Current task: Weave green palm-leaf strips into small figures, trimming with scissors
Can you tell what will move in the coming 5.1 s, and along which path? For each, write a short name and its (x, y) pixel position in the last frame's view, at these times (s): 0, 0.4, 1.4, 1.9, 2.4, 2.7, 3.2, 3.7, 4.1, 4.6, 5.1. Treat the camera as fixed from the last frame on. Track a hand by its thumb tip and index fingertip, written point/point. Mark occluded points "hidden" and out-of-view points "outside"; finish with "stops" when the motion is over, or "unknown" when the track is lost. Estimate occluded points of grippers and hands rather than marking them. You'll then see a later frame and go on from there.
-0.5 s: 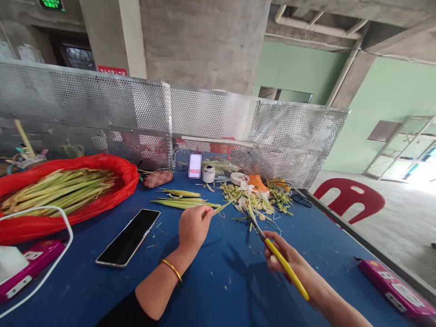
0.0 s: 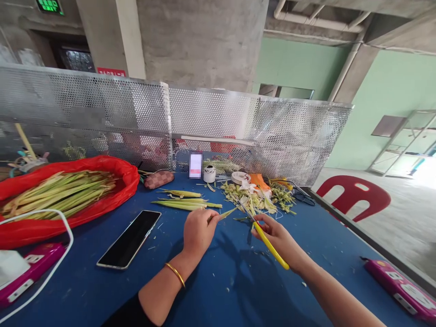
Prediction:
red and yellow handled scissors: (262, 234) (259, 227) (294, 249) stops
pale green leaf strip: (222, 216) (218, 213) (234, 225) (234, 241) (229, 228) (228, 223) (226, 223) (224, 227) stops
left hand: (217, 215)/(219, 221) (213, 213)/(215, 218) (234, 230)/(233, 227) (241, 236)/(236, 240) (233, 230)/(228, 233) (232, 228)/(230, 228) (232, 228)/(230, 228) (233, 226)/(231, 230) (230, 227)/(229, 230) (225, 225)/(226, 228) (227, 222)/(224, 225)
right hand: (249, 230)/(251, 223) (247, 220)/(250, 214) (227, 221)/(234, 225) (234, 227)/(237, 226) (229, 232)/(234, 227) (232, 230)/(235, 228) (231, 229)/(234, 228) (234, 229)/(233, 235) (233, 230)/(232, 235) (234, 234)/(234, 242) (242, 224)/(235, 224)

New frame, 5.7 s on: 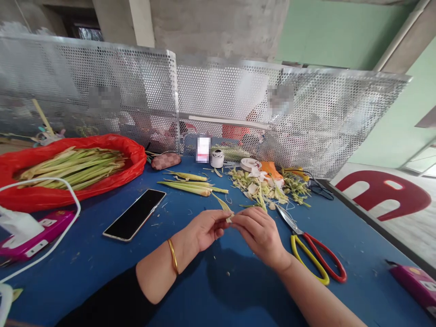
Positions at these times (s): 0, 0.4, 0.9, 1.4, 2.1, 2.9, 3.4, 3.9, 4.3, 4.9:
pale green leaf strip: (225, 209) (227, 205) (231, 205) (236, 204) (233, 202) (227, 204) (228, 203) (233, 203) stops
left hand: (233, 214)/(230, 216) (239, 218)/(235, 216) (239, 218)/(237, 213) (239, 218)/(240, 215) (239, 217)/(238, 221) (233, 213)/(231, 217) (239, 212)/(235, 221) (241, 214)/(240, 222) (241, 214)/(241, 222) (243, 218)/(237, 224)
right hand: (236, 223)/(229, 222) (236, 220)/(234, 217) (238, 219)/(241, 212) (236, 219)/(240, 213) (233, 218)/(243, 218) (237, 216)/(230, 219) (240, 213)/(239, 222) (241, 215)/(242, 207) (240, 213)/(243, 208) (239, 213)/(243, 211)

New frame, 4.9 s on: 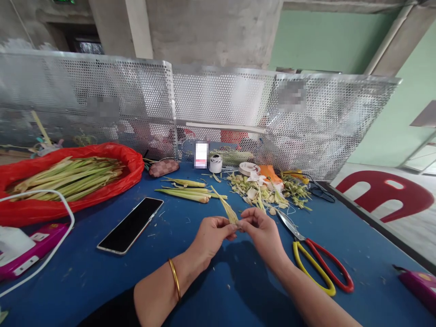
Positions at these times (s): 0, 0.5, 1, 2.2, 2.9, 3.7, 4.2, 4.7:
left hand: (242, 225)/(237, 233) (235, 220)/(231, 226) stops
right hand: (238, 220)/(242, 218) (238, 223)/(236, 224) (241, 220)/(239, 229) (237, 222)/(241, 225) (238, 221)/(239, 227) (238, 220)/(241, 222) (239, 222)/(237, 227) (240, 219)/(241, 225)

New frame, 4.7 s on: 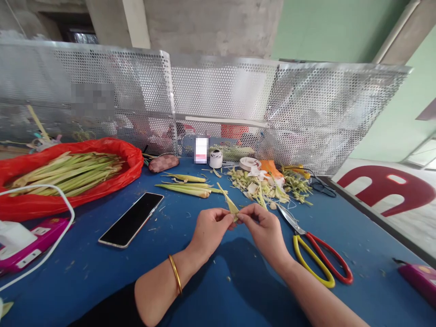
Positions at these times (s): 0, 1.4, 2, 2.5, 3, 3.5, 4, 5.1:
right hand: (240, 214)/(241, 219) (238, 217)/(238, 221) (240, 215)/(244, 212) (237, 216)/(237, 218) (238, 217)/(238, 221) (239, 215)/(242, 212) (236, 217)/(237, 219) (238, 210)/(238, 210)

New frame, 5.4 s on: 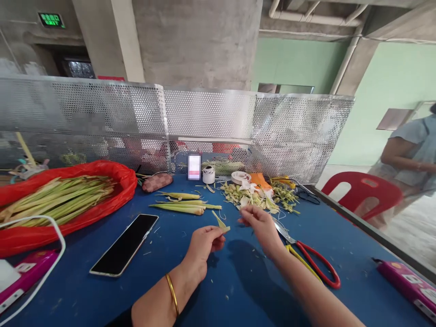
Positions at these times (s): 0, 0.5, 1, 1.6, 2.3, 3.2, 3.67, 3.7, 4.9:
pale green leaf strip: (221, 224) (224, 225) (222, 225) (225, 229) stops
left hand: (227, 228)/(225, 234) (226, 232)/(228, 235) (226, 233)/(227, 236) (229, 232)/(229, 235) (228, 232)/(233, 238) (228, 231)/(228, 232) (228, 237)/(231, 240) (228, 238)/(231, 241) (232, 231)/(230, 235)
right hand: (240, 211)/(240, 211) (233, 230)/(231, 233) (231, 232)/(225, 235) (232, 232)/(231, 239) (233, 232)/(231, 236) (235, 223)/(233, 226) (230, 234)/(233, 239) (231, 234)/(233, 239) (227, 234)/(227, 234)

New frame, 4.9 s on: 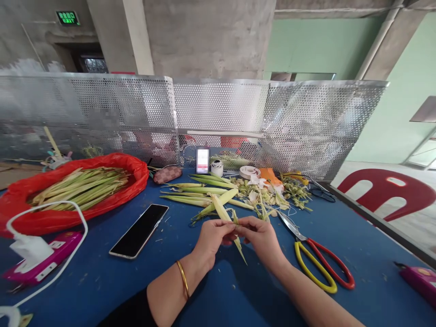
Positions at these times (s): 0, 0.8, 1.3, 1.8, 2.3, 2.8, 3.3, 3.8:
pale green leaf strip: (236, 223) (258, 209) (256, 206) (254, 206) (252, 208) (253, 209) (254, 208) (261, 208)
bunch of corn husks: (222, 211) (227, 197) (217, 181) (217, 181) (212, 163) (196, 182) (206, 181) (203, 246)
left hand: (239, 224)/(237, 228) (227, 207)/(227, 207) (217, 185)/(215, 184) (214, 184)/(217, 179) (208, 167)/(211, 161) (187, 188)/(193, 183) (203, 184)/(202, 181) (198, 248)/(212, 226)
right hand: (234, 227)/(235, 227) (256, 208)/(257, 210) (255, 208)/(256, 210) (252, 210)/(253, 213) (252, 210)/(253, 213) (252, 211)/(253, 213) (253, 209)/(254, 212) (263, 205)/(264, 207)

